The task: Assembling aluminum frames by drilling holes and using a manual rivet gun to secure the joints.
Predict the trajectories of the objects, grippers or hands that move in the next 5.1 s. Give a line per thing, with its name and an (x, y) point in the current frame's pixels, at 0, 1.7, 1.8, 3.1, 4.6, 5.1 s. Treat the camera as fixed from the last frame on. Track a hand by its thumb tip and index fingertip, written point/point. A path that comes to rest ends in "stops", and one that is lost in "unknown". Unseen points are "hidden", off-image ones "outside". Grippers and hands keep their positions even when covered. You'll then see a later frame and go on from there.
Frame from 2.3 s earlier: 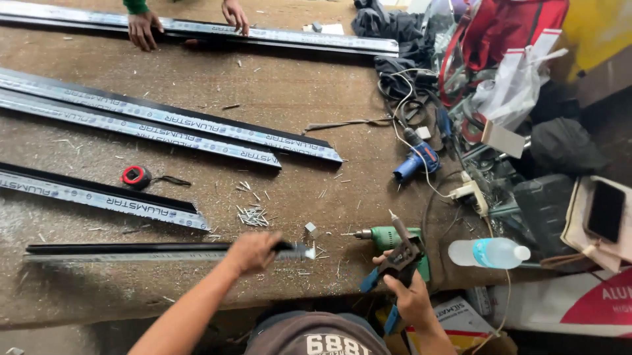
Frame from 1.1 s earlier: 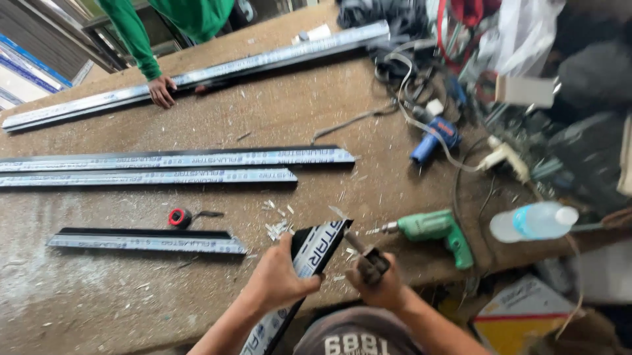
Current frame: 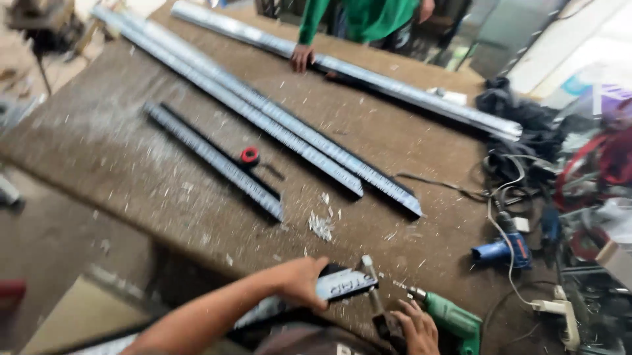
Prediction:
short mitered aluminum profile: (247, 316) (214, 263) (216, 257) (244, 255) (247, 257) (241, 259)
hand rivet gun with blue grips: (387, 325) (436, 253) stops
left hand: (322, 308)/(325, 276) (161, 197)/(143, 205) (168, 204)/(155, 200) (330, 304)/(342, 305) (324, 302)/(338, 304) (325, 307)/(336, 307)
right hand: (388, 338)/(393, 312) (351, 263)/(363, 258) (361, 264)/(363, 259) (351, 314)/(355, 299) (389, 302)/(399, 289) (448, 340)/(462, 334)

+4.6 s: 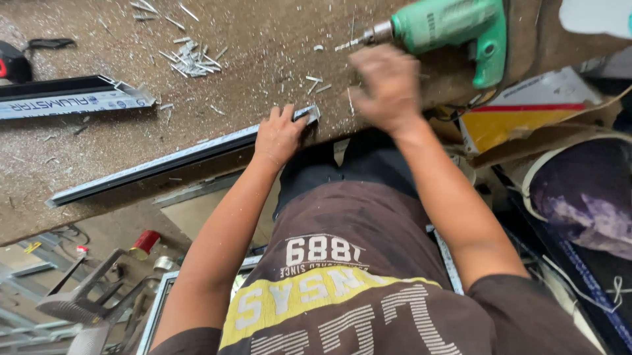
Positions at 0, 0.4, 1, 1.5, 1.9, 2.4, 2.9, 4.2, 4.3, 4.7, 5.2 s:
short mitered aluminum profile: (186, 158) (183, 163) (156, 170) (171, 164) (180, 160) (187, 157) (155, 176) (137, 187) stops
hand rivet gun with blue grips: outside outside outside outside outside outside outside hidden hidden (291, 113) (274, 178)
green electric drill: (449, 24) (445, 25) (408, 96) (327, 166) (313, 162) (314, 156) (446, 39) hidden hidden (458, 6) (458, 6)
small metal corner bracket: (310, 114) (310, 118) (309, 119) (314, 116) (314, 115) (311, 113) (305, 119) (298, 122) (298, 122) (298, 122) hidden
silver blind rivet: hidden hidden hidden hidden hidden hidden hidden (157, 69) (132, 76) (88, 173) (152, 250)
left hand: (290, 129)/(306, 115) (296, 131)/(308, 119) (306, 122)/(308, 125) (317, 118)/(318, 118) (320, 118)/(319, 117) (319, 121)/(318, 120) (317, 126)/(310, 110) (160, 64)/(174, 56) (134, 79)/(144, 61) (83, 178)/(87, 158) (113, 250)/(134, 231)
right hand: (349, 85)/(351, 58) (459, 50)/(482, 13) (408, 122)/(435, 81) (337, 194)/(348, 148) (324, 191)/(330, 144) (328, 189)/(325, 139) (474, 50)/(468, 12) unknown

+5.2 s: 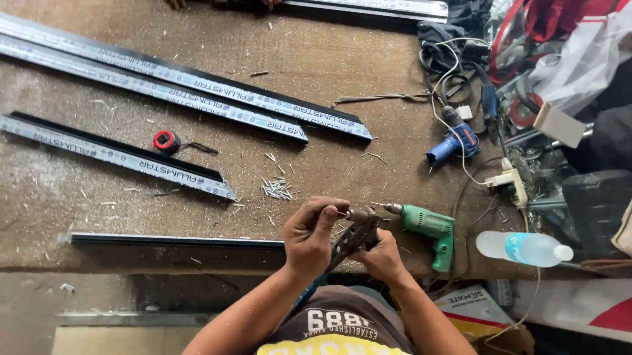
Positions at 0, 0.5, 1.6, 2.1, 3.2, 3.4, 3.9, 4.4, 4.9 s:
short mitered aluminum profile: (193, 243) (193, 243) (240, 233) (300, 247) (275, 254) (269, 260) (270, 281) (228, 266) (201, 222)
hand rivet gun with blue grips: (351, 242) (378, 231) (430, 270) (438, 272) (370, 275) (368, 281) (367, 276) (389, 237) (414, 179)
small metal corner bracket: hidden hidden (362, 232) (453, 197) (359, 231) (355, 233) (366, 238) (328, 218) (312, 237)
silver blind rivet: (345, 213) (378, 197) (430, 220) (455, 220) hidden hidden hidden hidden hidden
left hand: (330, 207)/(342, 203) (369, 244)/(356, 196) (342, 242)/(345, 241) (424, 222)/(424, 217) (338, 249)/(345, 249) (334, 250)/(335, 251) (344, 256)/(350, 259) (313, 233)/(310, 233) (301, 248)/(305, 239)
right hand: (336, 251)/(353, 250) (376, 243)/(369, 235) (425, 271)/(419, 259) (474, 297)/(444, 272) (403, 298)/(400, 256) (388, 290)/(394, 279) (396, 296)/(384, 257) (390, 234)/(395, 232) (427, 237)/(451, 233)

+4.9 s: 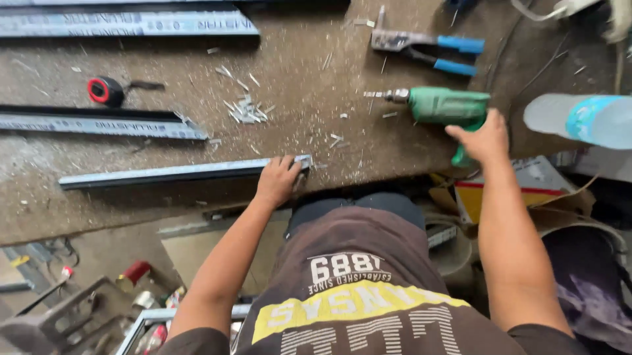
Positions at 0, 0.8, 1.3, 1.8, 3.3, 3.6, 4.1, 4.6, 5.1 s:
short mitered aluminum profile: (186, 173) (162, 174) (187, 176) (185, 171) (162, 180) (165, 174) stops
hand rivet gun with blue grips: (425, 49) (425, 49) (425, 49) (425, 49) (425, 49) (425, 49) (432, 46) (489, 7) (359, 133)
green electric drill: (446, 106) (402, 142) (314, 194) (302, 192) (327, 192) (429, 136) (431, 121) stops
silver blind rivet: hidden hidden hidden hidden hidden hidden hidden (268, 89) (262, 135)
left hand: (298, 173)/(298, 163) (307, 173)/(291, 159) (320, 162)/(303, 160) (306, 156)/(304, 162) (301, 155)/(302, 158) (282, 123)/(274, 120) (252, 94)/(253, 93) (267, 91)/(275, 85) (251, 137)/(252, 133)
right hand: (449, 127)/(487, 113) (398, 168)/(417, 138) (323, 221)/(333, 181) (312, 221)/(318, 182) (341, 217)/(342, 172) (442, 149)/(438, 125) (443, 75)/(456, 45) (465, 16)/(467, 19) (360, 141)/(371, 128)

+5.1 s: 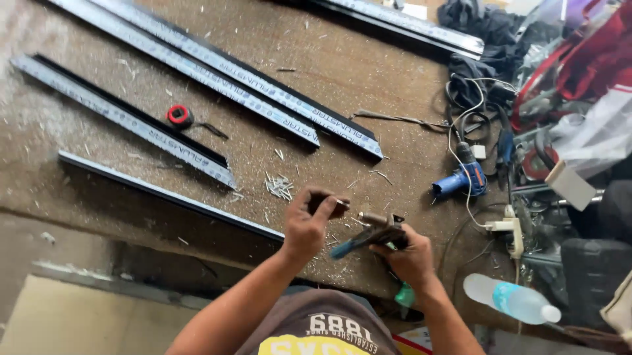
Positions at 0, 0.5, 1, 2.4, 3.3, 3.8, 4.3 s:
short mitered aluminum profile: (183, 199) (183, 199) (183, 199) (247, 275) (238, 277) (231, 278) (202, 293)
hand rivet gun with blue grips: (375, 237) (346, 254) (371, 263) (381, 301) (380, 287) (373, 273) (377, 253)
small metal corner bracket: (301, 247) (301, 247) (301, 247) (371, 218) (367, 225) (359, 203) hidden
silver blind rivet: (341, 202) (350, 238) (379, 205) (371, 242) (357, 244) (364, 221) (332, 230)
left hand: (334, 200)/(334, 198) (343, 232)/(343, 231) (337, 272)/(339, 284) (353, 257)/(319, 194) (334, 276)/(312, 226) (329, 257)/(305, 204) (296, 265)/(282, 221)
right hand: (373, 242)/(385, 236) (339, 262)/(350, 259) (370, 278)/(359, 252) (371, 315)/(374, 303) (377, 297)/(397, 266) (363, 280)/(353, 266) (373, 253)/(370, 246)

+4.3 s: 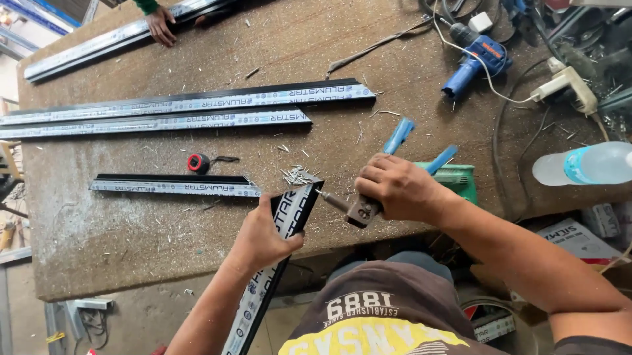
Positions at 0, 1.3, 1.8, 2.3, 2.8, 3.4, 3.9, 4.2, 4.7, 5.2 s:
short mitered aluminum profile: (259, 291) outside outside outside outside outside outside outside (207, 252) (214, 229)
hand rivet gun with blue grips: (380, 192) (374, 247) (377, 239) (390, 245) (406, 249) (383, 251) (389, 255) (374, 251) (381, 252) (588, 278)
left hand: (304, 238)/(281, 207) (355, 263)/(354, 264) (352, 260)/(357, 263) (348, 261)/(357, 262) (348, 263)/(355, 263) (347, 263)/(354, 265) (347, 264)/(353, 264) (337, 263)/(343, 262) (309, 244)/(306, 223) (259, 152)/(261, 153)
right hand: (371, 195)/(363, 190) (372, 257)/(379, 245) (372, 249)/(377, 237) (390, 257)/(390, 246) (417, 264)/(407, 237) (382, 263)/(386, 256) (395, 268)/(391, 255) (378, 267)/(379, 262) (386, 264)/(397, 253) (588, 305)/(609, 312)

